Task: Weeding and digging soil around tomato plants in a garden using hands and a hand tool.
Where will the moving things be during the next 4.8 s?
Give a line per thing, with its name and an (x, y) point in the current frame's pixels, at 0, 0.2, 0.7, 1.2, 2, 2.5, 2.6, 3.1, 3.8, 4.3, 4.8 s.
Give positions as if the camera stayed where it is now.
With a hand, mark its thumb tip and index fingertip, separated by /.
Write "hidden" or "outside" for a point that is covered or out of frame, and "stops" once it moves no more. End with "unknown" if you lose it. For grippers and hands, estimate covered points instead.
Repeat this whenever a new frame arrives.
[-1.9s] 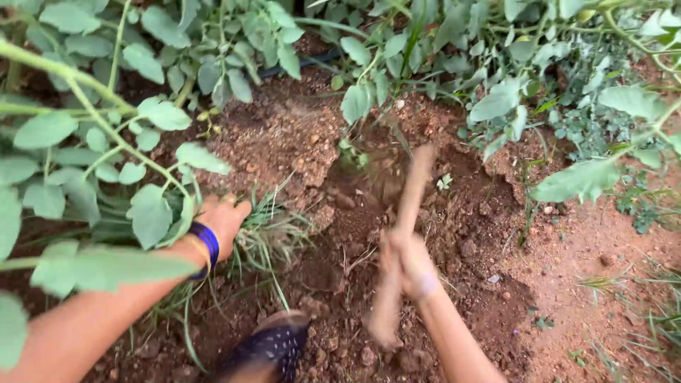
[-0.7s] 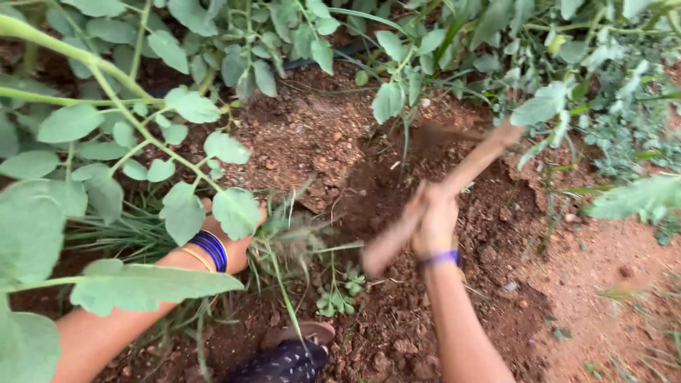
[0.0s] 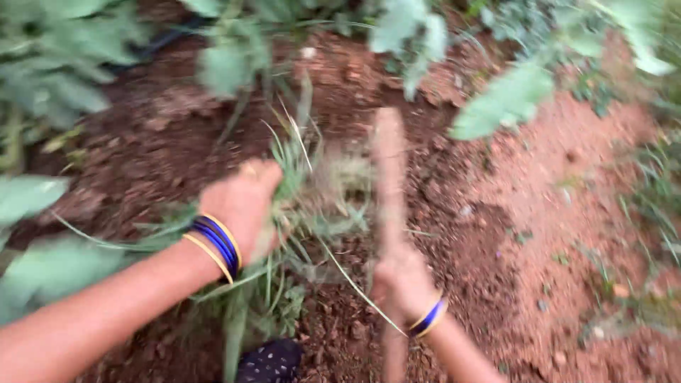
wooden-handled hand hoe: (392, 234) (475, 210) (520, 238) (523, 322) (591, 284) (622, 276) (599, 303) (596, 281) (595, 289) (605, 305) outside
large bundle of long grass weeds: (261, 229) (282, 255) (296, 262) (290, 258) (293, 251) (292, 251) (295, 248) (299, 248) (293, 252) (295, 254) (325, 273)
left hand: (270, 224)/(265, 182) (306, 257)/(305, 211) (289, 277)/(325, 254) (277, 252)/(297, 243) (274, 262)/(306, 232) (278, 239)/(301, 234) (281, 241)/(303, 235) (283, 250)/(308, 230) (275, 263)/(308, 234) (278, 258)/(305, 235) (310, 264)/(343, 243)
right hand: (370, 264)/(375, 263) (453, 225)/(459, 223) (509, 255)/(520, 245) (525, 332)/(534, 331) (577, 296)/(584, 300) (599, 298)/(609, 303) (592, 314)/(601, 315) (589, 292)/(602, 299) (586, 301)/(602, 303) (611, 327)/(623, 327) outside

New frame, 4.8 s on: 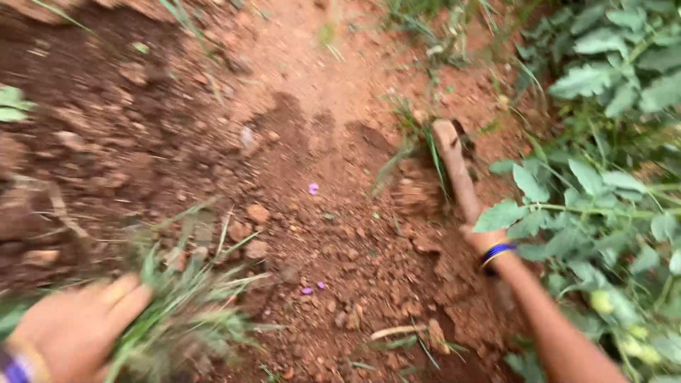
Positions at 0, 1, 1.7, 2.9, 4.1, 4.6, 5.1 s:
wooden-handled hand hoe: (469, 204) (509, 246) (379, 273) stops
large bundle of long grass weeds: (138, 335) (173, 236) (174, 219) (185, 210) (193, 209) (199, 212) (199, 219)
left hand: (108, 343)/(140, 286) (217, 208)/(191, 185) (211, 203)/(191, 184) (229, 194)/(207, 175) (243, 200)/(217, 170) (247, 204)/(220, 174) (233, 195)/(223, 181)
right hand: (462, 221)/(478, 214) (516, 295)/(518, 281) (486, 239)/(491, 248) (594, 215)/(600, 204) unknown

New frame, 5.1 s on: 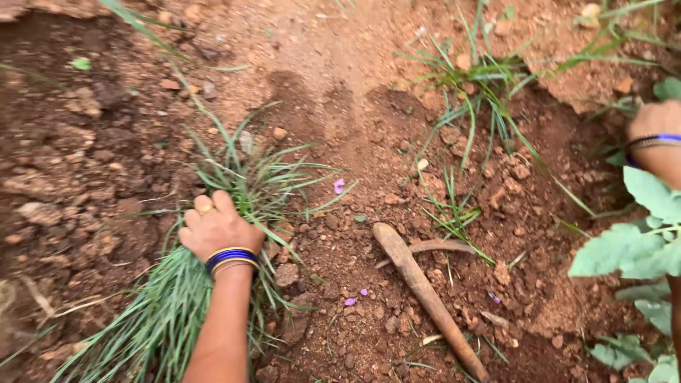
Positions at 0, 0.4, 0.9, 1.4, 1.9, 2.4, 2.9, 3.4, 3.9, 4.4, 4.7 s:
large bundle of long grass weeds: (208, 255) (204, 261) (212, 251) (215, 232) (210, 227) (208, 231) (204, 234) (209, 232) (211, 231) (214, 227) (207, 232)
smaller bunch of grass weeds with roots: hidden (572, 132) (447, 167) (467, 98) (481, 92) (476, 112) (502, 113) (550, 105) (455, 177) (494, 122) (465, 114)
left hand: (238, 218)/(223, 205) (243, 224)/(223, 210) (255, 216)/(230, 197) (236, 212)/(221, 199) (232, 207)/(220, 196) (231, 208)/(218, 196) (230, 207)/(217, 194) (234, 206)/(221, 194) (242, 211)/(225, 194) (245, 199)/(229, 187) (237, 202)/(223, 190)
right hand: (628, 113)/(648, 116) (572, 136)/(578, 128) (407, 170)/(411, 159) (429, 84)/(436, 84) (442, 78)/(447, 78) (439, 95)/(442, 100) (481, 83)/(484, 87) (522, 70)/(531, 69) (444, 146)/(445, 138) (471, 104)/(472, 97) (438, 99)/(436, 89)

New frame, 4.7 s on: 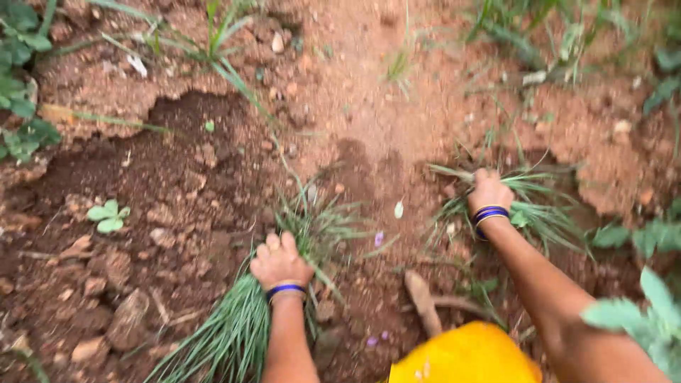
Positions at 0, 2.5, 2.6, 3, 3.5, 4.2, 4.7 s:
large bundle of long grass weeds: (268, 277) hidden hidden hidden (296, 230) (226, 133) (231, 129)
smaller bunch of grass weeds with roots: (505, 202) (524, 105) (522, 105) (488, 89) (493, 75) (497, 67) (456, 122)
right hand: (480, 186)/(480, 176) (509, 82)/(509, 84) (506, 91)/(507, 93) (473, 70)/(472, 62) (464, 56)/(464, 62) (467, 52)/(467, 50) (428, 116)/(427, 113)

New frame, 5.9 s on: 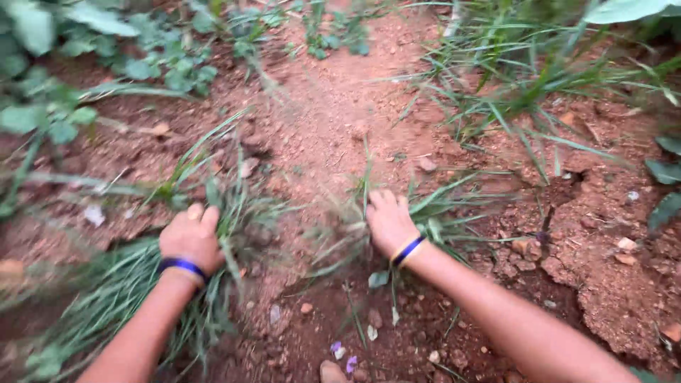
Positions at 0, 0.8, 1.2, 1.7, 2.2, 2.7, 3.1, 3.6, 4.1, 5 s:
large bundle of long grass weeds: (176, 266) (146, 263) (141, 258) (253, 281) (261, 244) (274, 239) (282, 239) (296, 234) (302, 231) (279, 242)
smaller bunch of grass weeds with roots: (410, 223) (411, 235) (482, 191) (483, 202) (434, 207) (461, 224) (521, 196) (513, 192) (479, 248) (506, 234)
left hand: (222, 243)/(212, 221) (203, 210)/(198, 205) (161, 235)/(162, 237) (293, 257)/(296, 246) (283, 227)/(281, 223) (287, 222)/(285, 222) (291, 226)/(289, 220) (290, 224)/(288, 224) (292, 222)/(289, 219) (291, 229)/(290, 225)
right hand: (373, 221)/(371, 215) (373, 236)/(369, 230) (446, 164)/(448, 164) (454, 173)/(456, 173) (414, 173)/(411, 168) (443, 182)/(450, 176) (495, 166)/(497, 169) (499, 153)/(510, 143) (481, 206)/(483, 205) (496, 190)/(496, 189)

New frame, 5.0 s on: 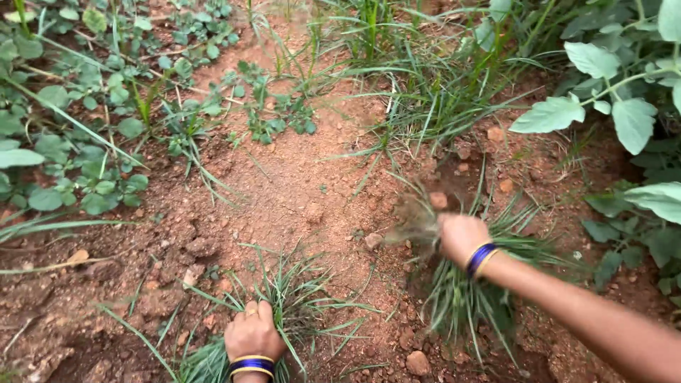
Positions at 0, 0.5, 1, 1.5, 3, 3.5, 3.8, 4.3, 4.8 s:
large bundle of long grass weeds: (255, 335) (254, 338) (263, 337) (282, 314) hidden hidden hidden (289, 321) (286, 313)
smaller bunch of grass weeds with roots: (473, 261) (511, 197) (408, 220) (412, 256) (410, 250) (463, 199) (445, 215) (483, 191) (492, 154)
right hand: (452, 221)/(452, 219) (484, 159)/(490, 153) (378, 190)/(375, 182) (385, 225)/(385, 223) (401, 222)/(402, 216) (440, 168)/(444, 169) (429, 185)/(430, 183) (455, 154)/(458, 156) (476, 114)/(479, 116)

